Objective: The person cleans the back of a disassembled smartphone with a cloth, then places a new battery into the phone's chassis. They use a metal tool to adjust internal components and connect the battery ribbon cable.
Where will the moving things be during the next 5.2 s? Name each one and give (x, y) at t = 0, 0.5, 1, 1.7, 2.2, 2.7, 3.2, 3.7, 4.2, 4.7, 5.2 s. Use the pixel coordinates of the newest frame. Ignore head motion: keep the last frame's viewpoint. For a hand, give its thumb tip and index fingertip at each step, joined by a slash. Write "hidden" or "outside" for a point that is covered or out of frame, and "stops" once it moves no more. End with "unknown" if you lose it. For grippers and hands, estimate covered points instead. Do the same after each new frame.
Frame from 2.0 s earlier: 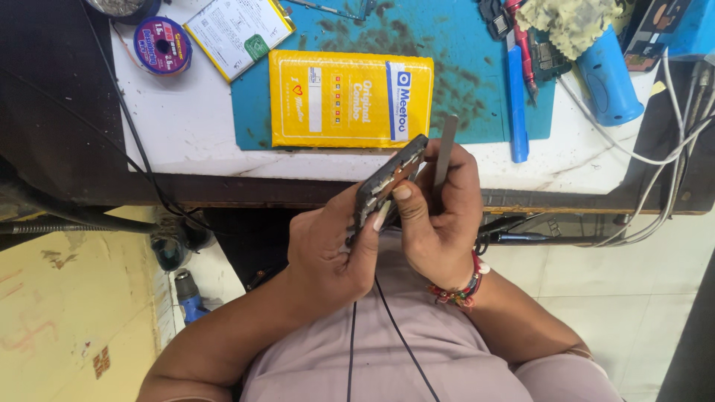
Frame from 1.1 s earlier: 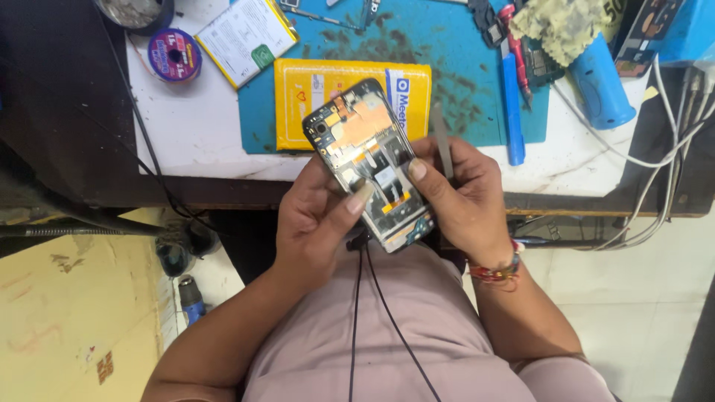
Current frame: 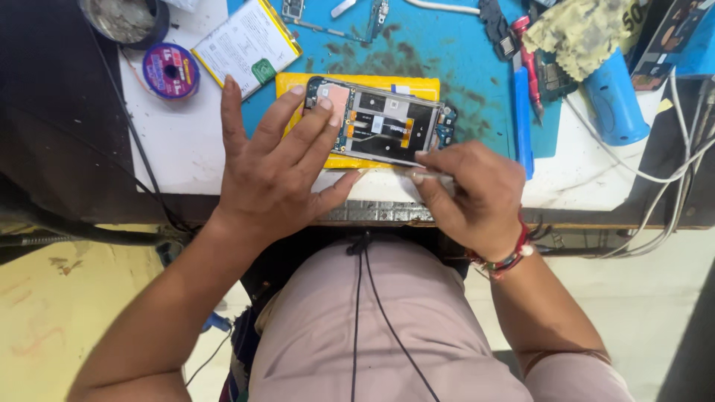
metal tweezers: (422, 171) (406, 180) (419, 163) (383, 151) (388, 166) (391, 170) (388, 172) (390, 175) (386, 175) (389, 183) (389, 177)
left hand: (353, 171)/(331, 123) (363, 191)/(344, 110) (367, 201)/(347, 112) (368, 200)/(348, 109) (369, 198)/(346, 111) (368, 200)/(346, 110) (368, 201)/(348, 110) (368, 198)/(348, 108) (368, 197)/(344, 123) stops
right hand: (420, 171)/(426, 157) (399, 183)/(397, 138) (405, 177)/(410, 133) (385, 177)/(375, 125) (386, 186)/(365, 120) (395, 189)/(363, 124) (396, 189)/(361, 125) (392, 189)/(368, 129) (384, 199)/(365, 128) (381, 197)/(361, 128) (383, 202)/(369, 129)

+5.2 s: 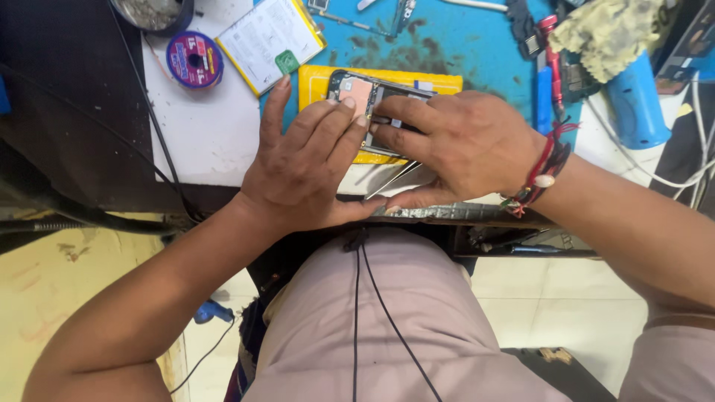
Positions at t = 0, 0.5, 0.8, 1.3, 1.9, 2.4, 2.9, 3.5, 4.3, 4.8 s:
disassembled smartphone: (394, 116) (396, 122) (397, 132) (391, 135) (396, 129) (395, 126) (386, 120) (385, 114) (391, 122) (395, 121)
white phone battery with yellow edges: (270, 42) (270, 42) (270, 42) (262, 44) (396, 178) (405, 124) stops
metal tweezers: (400, 175) (503, 79) (504, 85) stops
left hand: (382, 198)/(359, 120) (381, 202)/(359, 108) (388, 211)/(364, 116) (286, 82)/outside (378, 199)/(366, 180) (352, 167)/(336, 116) (353, 166)/(342, 117) (355, 166)/(342, 116) (372, 169)/(348, 112) (372, 171)/(350, 117)
right hand: (395, 201)/(383, 127) (497, 94)/(522, 60) (419, 164)/(451, 123) (436, 188)/(464, 170) (388, 226)/(419, 188) (407, 169)/(411, 132) (405, 159)/(399, 129) (408, 191)/(406, 131) (420, 169)/(428, 116) (427, 170)/(415, 116)

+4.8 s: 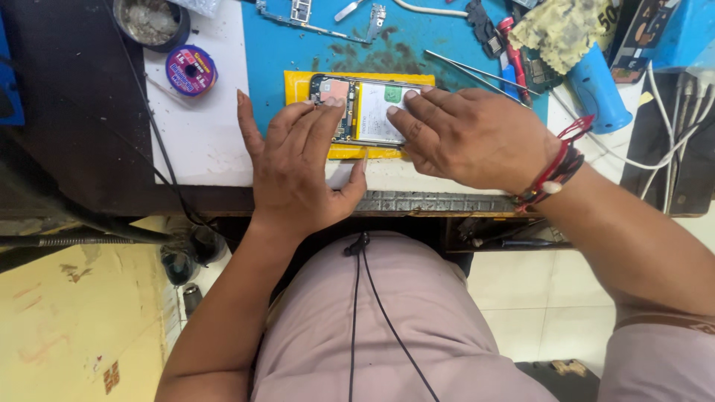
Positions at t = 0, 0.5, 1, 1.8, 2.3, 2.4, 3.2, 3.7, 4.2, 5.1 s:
disassembled smartphone: (377, 111) (374, 114) (372, 108) (372, 108) (372, 108) (372, 108) (365, 104) stops
white phone battery with yellow edges: (390, 114) (404, 69) (370, 129) (302, 145) (391, 186) (403, 187) (384, 108) (386, 110) (388, 105) (390, 105)
metal tweezers: (479, 76) (479, 76) (479, 76) (479, 76) (479, 76) (479, 76) (479, 76) (479, 76) (479, 76) (479, 59)
left hand: (360, 161)/(336, 109) (359, 162)/(339, 117) (362, 158)/(359, 134) (292, 160)/(298, 144) (378, 200)/(387, 182) (388, 203)/(383, 183) (335, 139)/(336, 103) (337, 137)/(338, 101) (373, 160)/(359, 117) (380, 160)/(364, 115)
right hand: (411, 156)/(395, 106) (442, 87)/(428, 52) (419, 143)/(408, 113) (467, 77)/(460, 58) (413, 191)/(380, 184) (428, 188)/(393, 172) (379, 141)/(368, 100) (374, 158)/(372, 102) (374, 95)/(381, 67) (360, 85)/(372, 66)

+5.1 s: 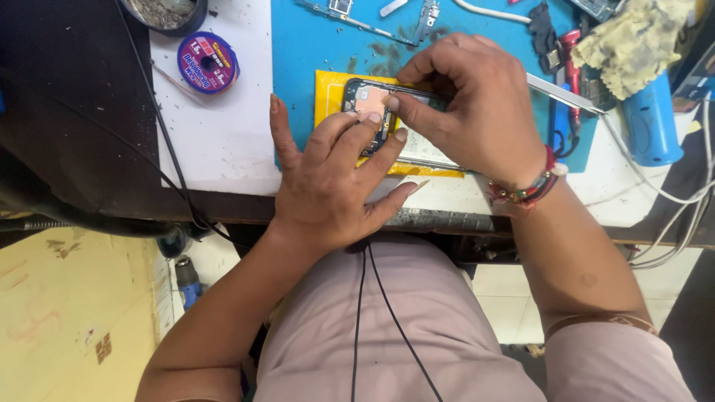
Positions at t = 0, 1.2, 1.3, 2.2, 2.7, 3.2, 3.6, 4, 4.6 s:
disassembled smartphone: (409, 125) (413, 126) (415, 125) (414, 123) (415, 120) (412, 120) (414, 118) (414, 115) (425, 133)
metal tweezers: (536, 85) hidden hidden hidden hidden hidden (539, 69) (538, 69) (503, 105)
left hand: (411, 186)/(400, 137) (414, 187)/(395, 140) (414, 186)/(395, 138) (411, 183)/(394, 138) (412, 181)/(396, 134) (413, 179)/(396, 133) (411, 179)/(396, 133) (413, 173)/(393, 128) (433, 169)/(383, 99)
right hand: (399, 103)/(416, 84) (404, 82)/(415, 63) (397, 83)/(410, 67) (465, 99)/(470, 77) (451, 88)/(448, 77) (440, 118)/(419, 90) (579, 102)/(563, 84) (564, 91)/(571, 66) (439, 110)/(441, 93)

